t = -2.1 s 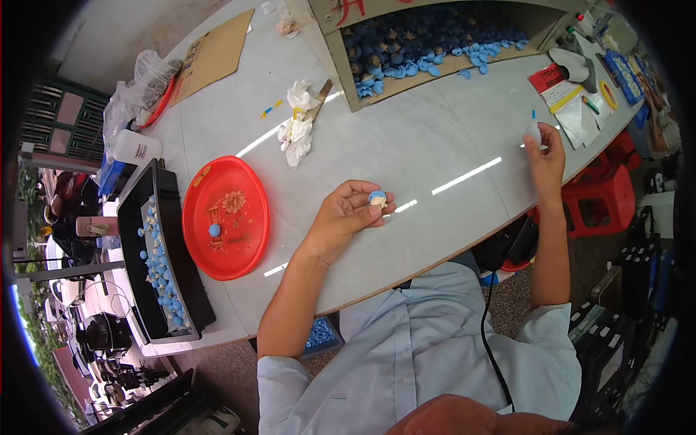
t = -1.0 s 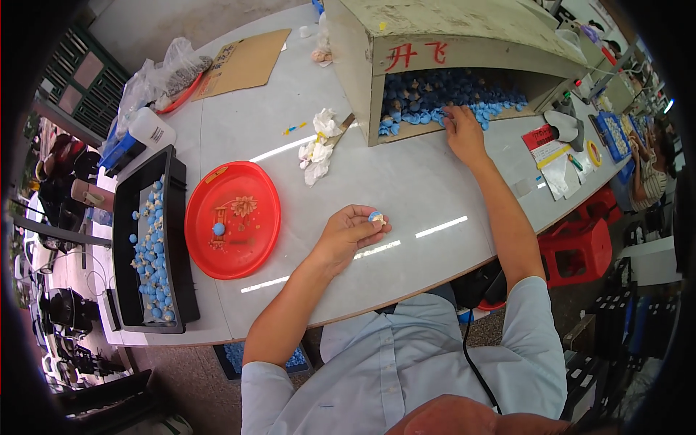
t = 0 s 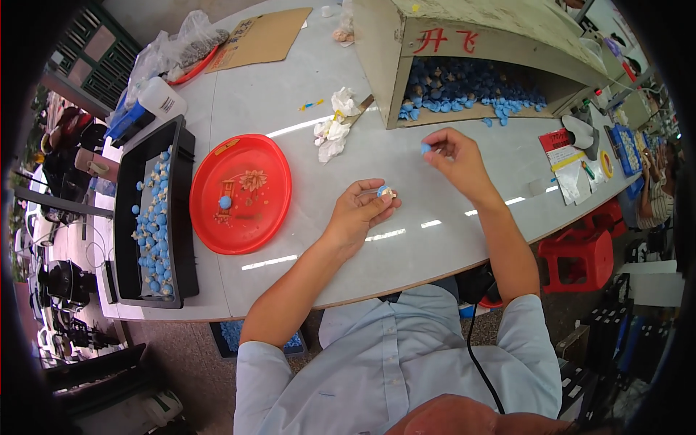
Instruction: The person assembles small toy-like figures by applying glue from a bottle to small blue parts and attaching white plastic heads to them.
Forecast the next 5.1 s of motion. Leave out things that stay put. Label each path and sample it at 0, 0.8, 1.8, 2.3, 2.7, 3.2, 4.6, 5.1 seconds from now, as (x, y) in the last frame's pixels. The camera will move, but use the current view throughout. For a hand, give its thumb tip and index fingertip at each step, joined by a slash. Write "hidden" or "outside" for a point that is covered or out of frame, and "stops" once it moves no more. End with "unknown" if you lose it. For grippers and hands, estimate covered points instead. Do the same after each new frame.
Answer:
small blue plastic hair shell: (425, 148) (396, 187) (398, 191) (400, 192) (400, 194) hidden hidden hidden
left hand: (389, 193)/(385, 186) (375, 184)/(388, 184) (386, 189)/(390, 187) (389, 191)/(391, 188) (389, 192)/(392, 189) (384, 187)/(392, 200) (373, 186)/(378, 198) (382, 187)/(384, 200)
right hand: (430, 156)/(429, 143) (401, 194)/(400, 178) (406, 196)/(402, 184) (408, 198)/(403, 186) (408, 200)/(403, 189) (394, 192)/(399, 196) (381, 182)/(393, 200) (388, 185)/(398, 199)

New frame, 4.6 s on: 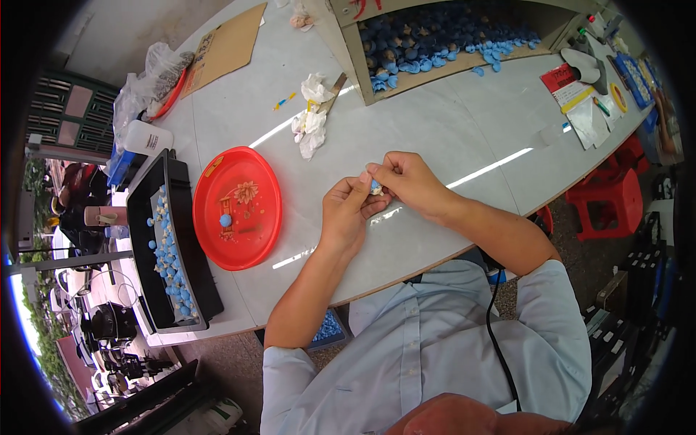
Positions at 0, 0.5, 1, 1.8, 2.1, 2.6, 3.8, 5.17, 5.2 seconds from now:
toy head with blue hair: (375, 186) (382, 187) (382, 188) (366, 168) (377, 171) (372, 169) (375, 173) (383, 180) (380, 179)
left hand: (363, 172)/(372, 183) (372, 170)/(378, 184) (374, 170)/(379, 183) (357, 162)/(363, 165) (364, 169)/(368, 162) (367, 169)/(370, 159) (371, 178)/(370, 164) (371, 168)/(376, 173) (368, 169)/(372, 172)
right hand: (370, 166)/(388, 182) (379, 166)/(392, 180) (379, 166)/(392, 180) (379, 165)/(378, 162) (387, 157)/(381, 158) (384, 168)/(376, 157) (386, 169)/(383, 164) (387, 159)/(386, 165) (385, 157)/(385, 163)

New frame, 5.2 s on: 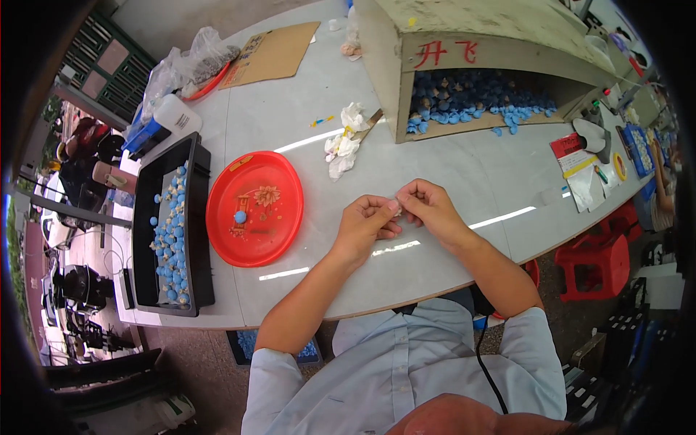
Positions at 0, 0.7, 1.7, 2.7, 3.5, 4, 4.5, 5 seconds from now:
translucent glue bottle with blue nozzle: (545, 196) (545, 196) (545, 196) (447, 234) (446, 250) (444, 256) stops
toy head with blue hair: (398, 211) (258, 220) stops
toy head with blue hair: hidden hidden (398, 215) (404, 237) stops
left hand: (389, 200)/(390, 204) (261, 217)/(242, 202) (401, 217)/(402, 207) (407, 239)/(408, 229) (415, 244)/(417, 235) (412, 237)/(413, 232) stops
right hand: (406, 192)/(404, 198) (434, 116)/(428, 104) (545, 197)/(563, 192) (439, 239)/(442, 219) (440, 250)/(441, 237) (435, 254)/(441, 241) stops

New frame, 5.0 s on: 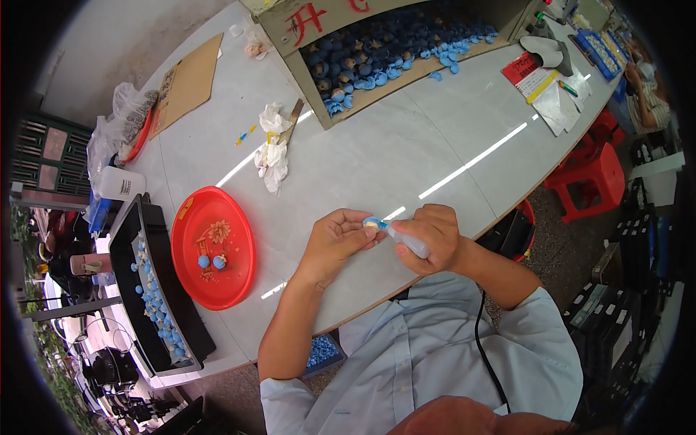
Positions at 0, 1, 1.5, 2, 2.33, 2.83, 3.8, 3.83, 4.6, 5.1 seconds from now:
translucent glue bottle with blue nozzle: (410, 241) (410, 239) (410, 235) (420, 234) (415, 234) (430, 224) (505, 131) stops
toy head with blue hair: (371, 225) (369, 223) (372, 224) (367, 218) (367, 220) (368, 219) (359, 210) (359, 209) (352, 201) (350, 197)
small blue plastic hair shell: (435, 75) (435, 75) (435, 75) (435, 75) (435, 75) (435, 75) (435, 75) (435, 75) (424, 87) (346, 199)
left hand: (372, 227)/(372, 216) (372, 226)/(369, 213) (376, 227)/(374, 216) (370, 225)/(365, 207) (373, 228)/(368, 207) (375, 228)/(367, 207) (367, 216)/(362, 201) (363, 214)/(359, 201) (356, 204)/(353, 193) (347, 196)/(351, 190)
right hand: (402, 240)/(402, 226) (400, 237)/(401, 222) (402, 235)/(401, 219) (411, 235)/(409, 218) (405, 236)/(403, 220) (424, 227)/(419, 206) (514, 136)/(524, 126) (513, 141)/(523, 132) (423, 95)/(426, 84) (362, 202)/(357, 186)

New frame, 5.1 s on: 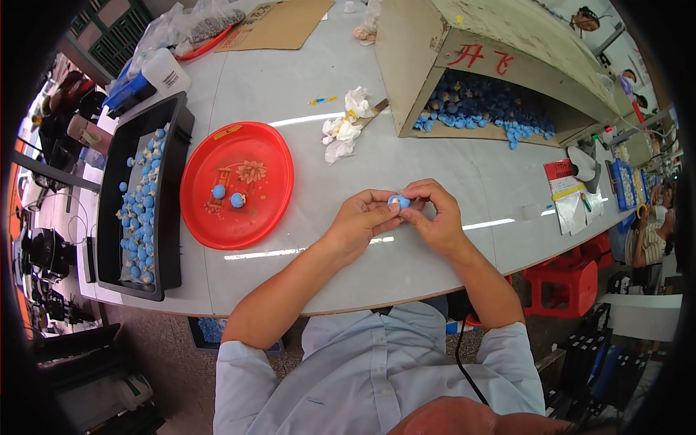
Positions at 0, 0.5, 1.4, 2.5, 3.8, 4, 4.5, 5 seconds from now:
toy head with blue hair: (395, 202) (401, 204) (405, 206) (406, 209) (406, 209) (407, 210) (389, 204) (386, 208)
left hand: (395, 200)/(396, 197) (392, 198)/(401, 196) (397, 203)/(403, 200) (398, 204)/(404, 203) (400, 203)/(405, 203) (396, 195)/(403, 204) (383, 191)/(386, 202) (383, 191)/(383, 203)
right hand: (405, 211)/(408, 196) (409, 212)/(413, 195) (415, 210)/(413, 199) (414, 212)/(414, 203) (411, 210)/(414, 197) (405, 210)/(411, 206) (393, 183)/(396, 206) (389, 186)/(397, 204)

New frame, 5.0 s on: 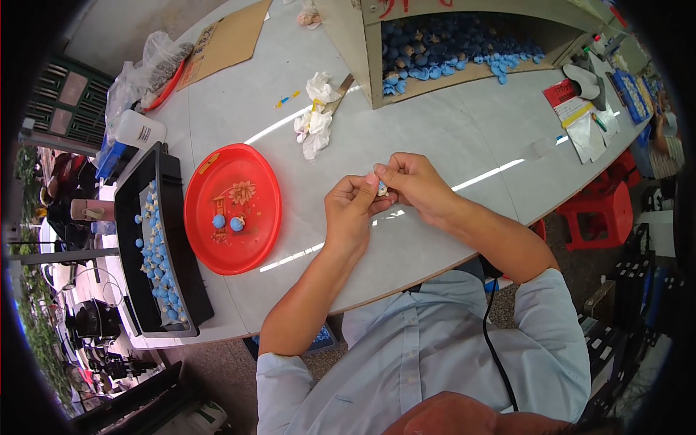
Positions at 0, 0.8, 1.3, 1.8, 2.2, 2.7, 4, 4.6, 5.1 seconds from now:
toy head with blue hair: (381, 188) (382, 187) (380, 187) (373, 179) (374, 168) (378, 176) (379, 172) (380, 174) (380, 178)
left hand: (371, 173)/(377, 183) (375, 172)/(379, 182) (372, 169)/(377, 181) (364, 168)/(368, 173) (367, 168)/(366, 160) (376, 178)/(373, 168) (373, 174)/(374, 171) stops
right hand: (376, 165)/(390, 181) (379, 165)/(391, 181) (377, 164)/(389, 180) (380, 159)/(383, 173) (386, 166)/(382, 163) (387, 175)/(380, 169) (388, 170)/(390, 177) (388, 176)/(391, 180) (388, 183)/(388, 183)

